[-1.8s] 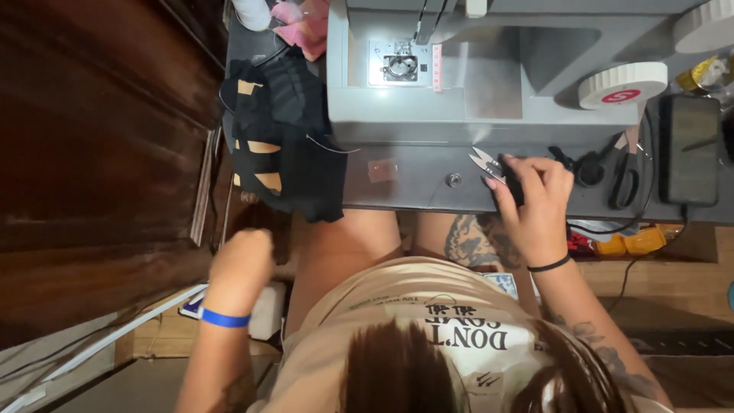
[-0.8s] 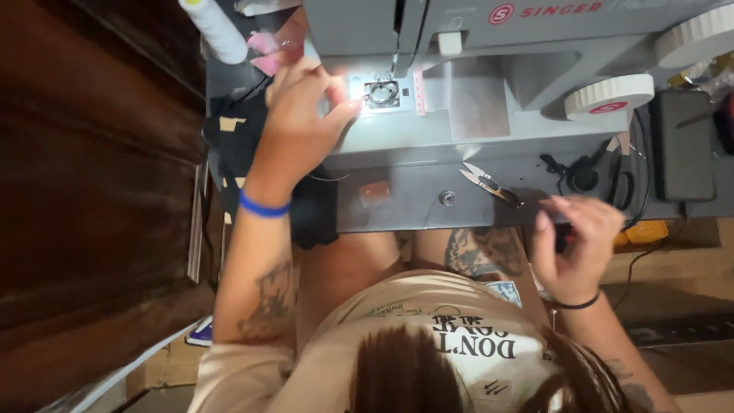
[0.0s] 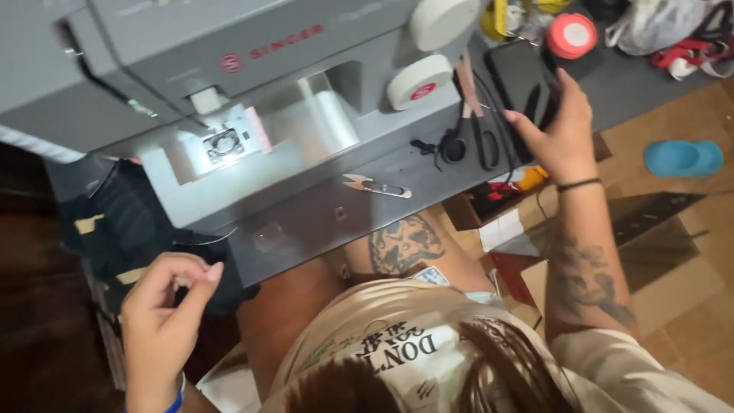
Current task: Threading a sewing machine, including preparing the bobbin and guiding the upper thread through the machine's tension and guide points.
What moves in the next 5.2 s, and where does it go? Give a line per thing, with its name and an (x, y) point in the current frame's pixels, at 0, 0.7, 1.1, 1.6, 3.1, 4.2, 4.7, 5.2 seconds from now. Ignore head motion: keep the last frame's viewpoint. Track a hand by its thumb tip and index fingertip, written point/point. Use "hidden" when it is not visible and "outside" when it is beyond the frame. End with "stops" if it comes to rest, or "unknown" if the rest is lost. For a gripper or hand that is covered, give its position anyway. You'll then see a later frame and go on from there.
thin dark sewing thread: hidden hidden hidden hidden (294, 232) (269, 272) (225, 184) (225, 204)
left hand: (214, 269)/(207, 286) (242, 267)/(234, 291) (277, 268)/(274, 287) (219, 226)/(211, 213) (291, 236)/(294, 235) (243, 277)/(262, 260) (162, 208)/(175, 204) (180, 200)/(170, 205)
right hand: (511, 114)/(561, 71) (496, 100)/(557, 42) (291, 213)/(263, 207) (254, 223)/(244, 224) unknown

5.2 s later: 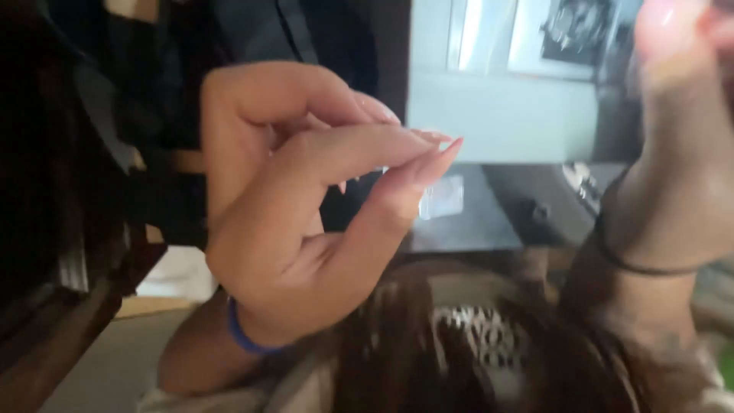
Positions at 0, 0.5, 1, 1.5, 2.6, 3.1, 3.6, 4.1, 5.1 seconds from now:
thin dark sewing thread: (461, 139) outside outside outside outside outside outside (599, 68) (583, 131)
left hand: (462, 117)/(452, 123) (399, 163)/(396, 159) (398, 182)/(390, 182) (404, 198)/(401, 194) (418, 184)/(415, 201) (421, 182)/(414, 198) (420, 177)/(411, 195) (452, 167)/(452, 144) (585, 83)/(577, 111)
right hand: (656, 16)/(670, 41) outside/(632, 22) (610, 5)/(622, 32) (609, 0)/(611, 44) outside outside/(619, 8) outside/(609, 26) (589, 81)/(617, 96) (572, 137)/(602, 154)

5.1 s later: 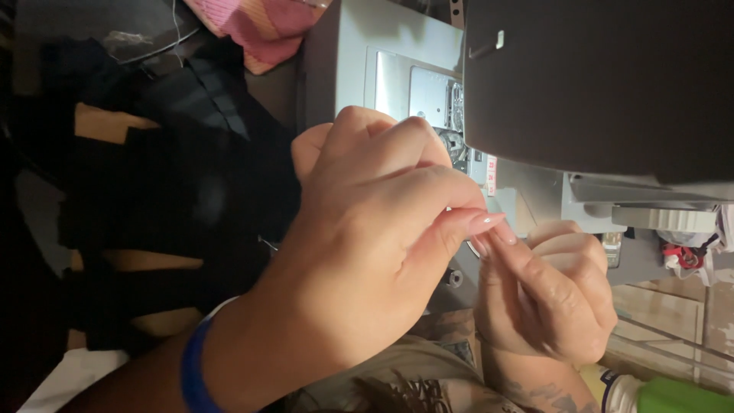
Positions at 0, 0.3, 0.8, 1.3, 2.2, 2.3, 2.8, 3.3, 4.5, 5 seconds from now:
thin dark sewing thread: (487, 227) (457, 177) (450, 167) (453, 167) (455, 167) (455, 168) (456, 167) (455, 164) (459, 161) (466, 167)
left hand: (479, 198)/(477, 218) (435, 176)/(433, 184) (381, 195)/(381, 196) (388, 202)/(384, 198) (392, 202)/(388, 201) (392, 201)/(388, 201) (393, 199)/(388, 198) (388, 203)/(386, 199) (392, 205)/(387, 200) (393, 205)/(393, 206)
right hand: (484, 228)/(506, 241) (469, 176)/(479, 185) (482, 171)/(513, 233) (479, 157)/(515, 231) (477, 149)/(510, 227) (481, 151)/(503, 220) (479, 164)/(524, 229) (474, 155)/(532, 227) (469, 148)/(537, 175) (469, 153)/(538, 158)

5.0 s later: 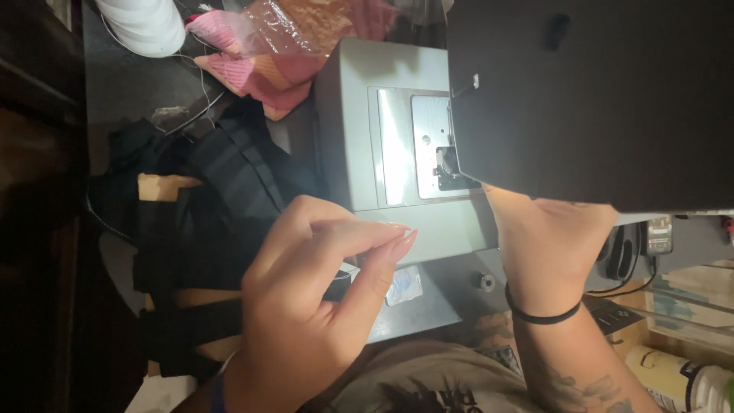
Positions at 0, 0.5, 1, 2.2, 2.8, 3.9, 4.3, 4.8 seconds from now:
thin dark sewing thread: (473, 179) (459, 144) (442, 125) hidden hidden (441, 286) (406, 260) (570, 276)
left hand: (396, 234)/(396, 235) (411, 132)/(405, 132) (423, 127)/(391, 125) (494, 345)/(475, 359) (480, 275)/(459, 226) (399, 324)/(415, 316) (333, 276)/(344, 271) (337, 321)/(343, 310)
right hand: (474, 164)/(543, 163) (471, 158)/(533, 132) (461, 164)/(514, 118) (459, 153)/(482, 173) (510, 377)/(507, 368) (467, 282)/(467, 274) (472, 253)/(476, 253) (562, 411)/(574, 393)

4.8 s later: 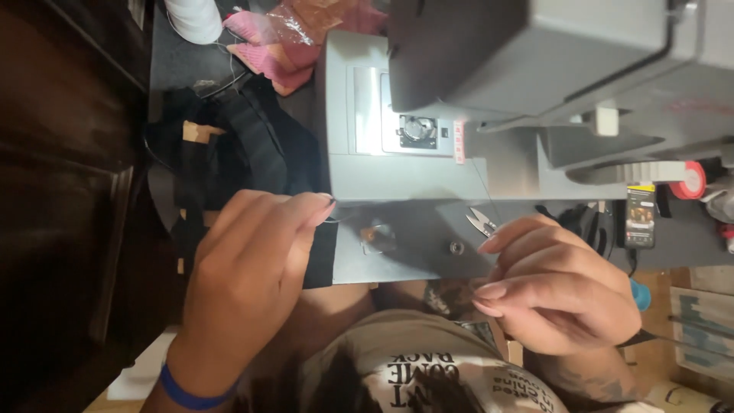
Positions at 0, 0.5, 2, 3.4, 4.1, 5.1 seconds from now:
thin dark sewing thread: (481, 189) (487, 195) (439, 123) (450, 117) (447, 112) (449, 109)
left hand: (315, 214)/(320, 209) (324, 231)/(328, 225) (339, 199)/(335, 172) (321, 200)/(320, 170) (320, 195)/(315, 171) (313, 194)/(317, 172)
right hand: (479, 298)/(487, 284) (485, 257)/(497, 255) (431, 129)/(466, 137) (445, 133)/(476, 168) (452, 117)/(496, 188) (449, 112)/(466, 150)

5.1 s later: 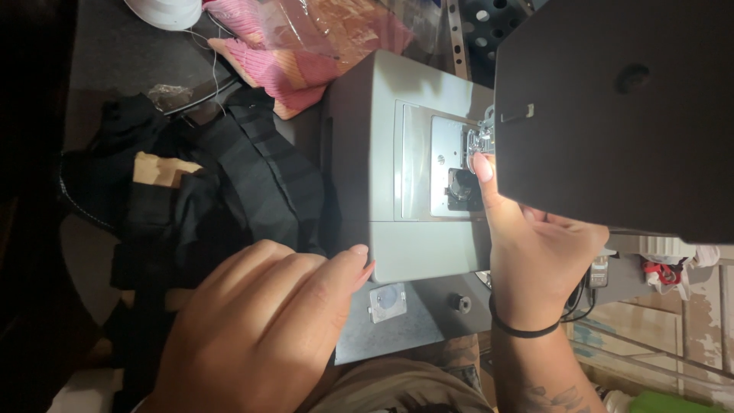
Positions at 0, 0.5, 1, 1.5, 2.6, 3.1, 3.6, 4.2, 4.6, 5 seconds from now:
thin dark sewing thread: (478, 155) (479, 155) (477, 154) (474, 149) (474, 149) (471, 147) (466, 153) (471, 146) (474, 145) (467, 144)
left hand: (346, 280)/(351, 248) (348, 283)/(350, 249) (347, 283)/(348, 248) (353, 294)/(354, 245) (353, 277)/(352, 246) (361, 285)/(355, 254) (377, 188)/(368, 193) (424, 127)/(441, 122) (431, 111)/(442, 112) (424, 116)/(437, 105)
right hand: (478, 158)/(495, 204) (476, 159)/(495, 163) (471, 157)/(489, 175) (470, 150)/(498, 156) (471, 151)/(498, 154) (468, 150)/(496, 151) (471, 169)/(530, 131) (475, 167)/(498, 134) (478, 167)/(508, 203) (479, 164)/(515, 219)

